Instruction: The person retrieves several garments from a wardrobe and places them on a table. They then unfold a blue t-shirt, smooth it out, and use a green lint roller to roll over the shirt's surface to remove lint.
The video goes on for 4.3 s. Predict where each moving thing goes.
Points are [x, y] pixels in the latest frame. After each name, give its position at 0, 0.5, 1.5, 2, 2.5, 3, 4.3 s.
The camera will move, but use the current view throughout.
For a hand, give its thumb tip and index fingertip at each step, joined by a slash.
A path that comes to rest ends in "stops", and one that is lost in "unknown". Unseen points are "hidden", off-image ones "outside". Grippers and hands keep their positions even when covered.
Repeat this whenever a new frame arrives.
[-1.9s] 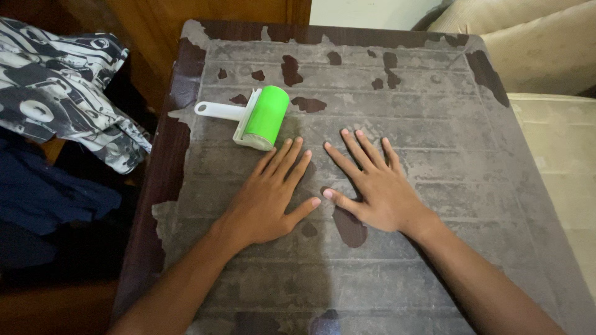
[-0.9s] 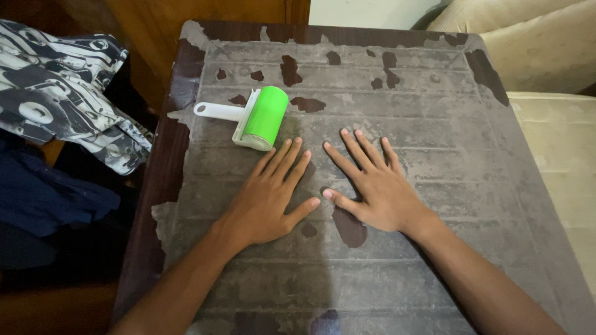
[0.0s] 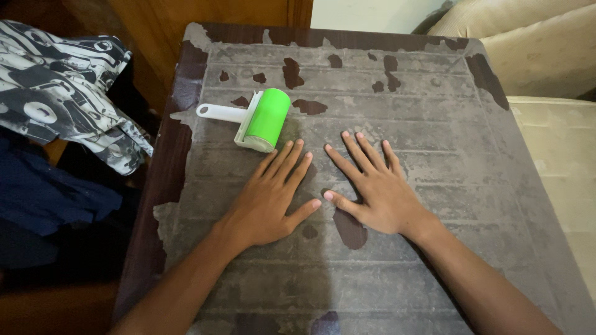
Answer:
black-and-white patterned shirt: [65, 93] [65, 93] [65, 93] [65, 93] outside outside [355, 170]
left hand: [317, 205]/[306, 153] [314, 202]/[309, 160] outside outside outside outside [309, 115]/[327, 90]

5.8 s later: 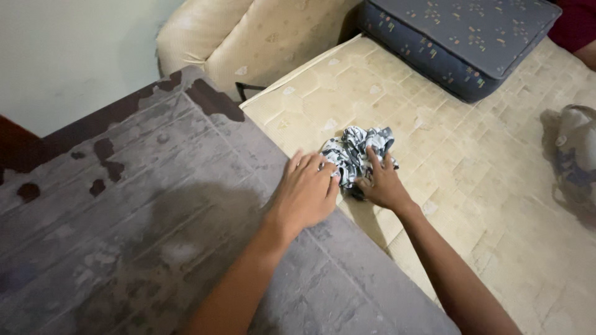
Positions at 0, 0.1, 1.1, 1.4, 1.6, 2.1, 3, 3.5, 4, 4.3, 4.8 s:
left hand: [336, 179]/[333, 168] [328, 180]/[323, 162] outside outside outside outside outside unknown
right hand: [354, 181]/[370, 145] [350, 177]/[360, 147] outside outside outside outside unknown

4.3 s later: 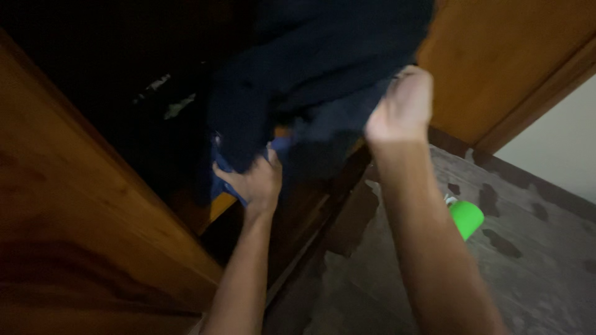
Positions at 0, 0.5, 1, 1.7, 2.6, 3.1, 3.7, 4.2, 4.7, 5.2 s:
black t-shirt with red mark: [326, 74] [412, 92] [526, 164] outside outside outside outside outside outside hidden
blue t-shirt: [228, 177] [242, 179] [257, 173] stops
left hand: [272, 139]/[252, 132] [285, 144]/[213, 124] [302, 141]/[245, 121] [450, 333]/outside outside outside outside outside outside [381, 215]/[391, 205]
right hand: [395, 61]/[371, 30] [504, 63]/[490, 36] outside outside outside outside outside outside outside [414, 248]/[409, 226]

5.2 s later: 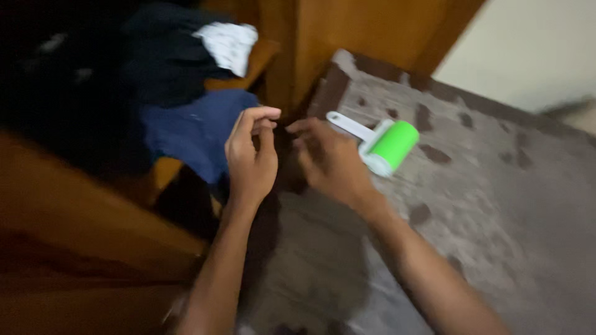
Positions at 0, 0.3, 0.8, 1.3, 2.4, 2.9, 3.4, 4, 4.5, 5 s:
white shirt with gray speckles: [228, 45] [228, 45] [226, 39] outside [231, 23] [282, 47] [344, 78] [529, 213] outside outside
left hand: [267, 121]/[275, 111] [190, 94]/[166, 67] [218, 77]/[179, 36] [156, 72]/[123, 84] [170, 74]/[152, 22] [226, 57]/[195, 30] [296, 99]/[309, 85] [559, 208]/[573, 205] outside outside
right hand: [299, 145]/[291, 126] [222, 97]/[218, 76] [222, 28]/[215, 32] outside outside outside outside outside outside outside

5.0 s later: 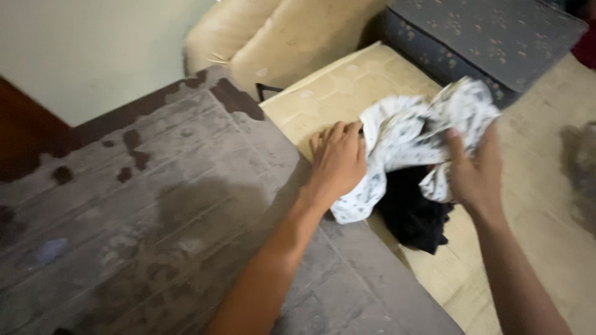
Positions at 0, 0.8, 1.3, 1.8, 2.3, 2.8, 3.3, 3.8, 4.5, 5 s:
white shirt with gray speckles: [419, 140] [379, 174] stops
left hand: [363, 143]/[359, 124] [305, 192]/[310, 179] [177, 270]/[182, 247] outside outside outside outside outside outside outside
right hand: [451, 134]/[476, 111] [374, 180]/[412, 155] [195, 263]/[184, 235] outside outside unknown

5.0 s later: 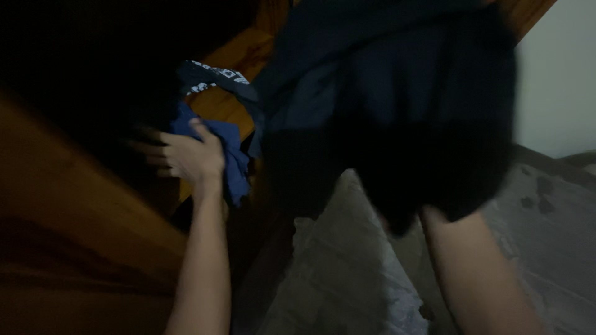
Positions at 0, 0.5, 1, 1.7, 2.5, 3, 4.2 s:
large black garment: [386, 112] [408, 150] [582, 291] outside outside outside outside
blue t-shirt: [219, 149] [224, 159] [225, 169] [225, 169] hidden hidden hidden
left hand: [197, 124]/[155, 132] [202, 118]/[171, 112] [488, 259]/[482, 210] outside outside outside outside
right hand: [422, 109]/[397, 101] [468, 139]/[445, 124] outside/[572, 199] outside outside outside outside

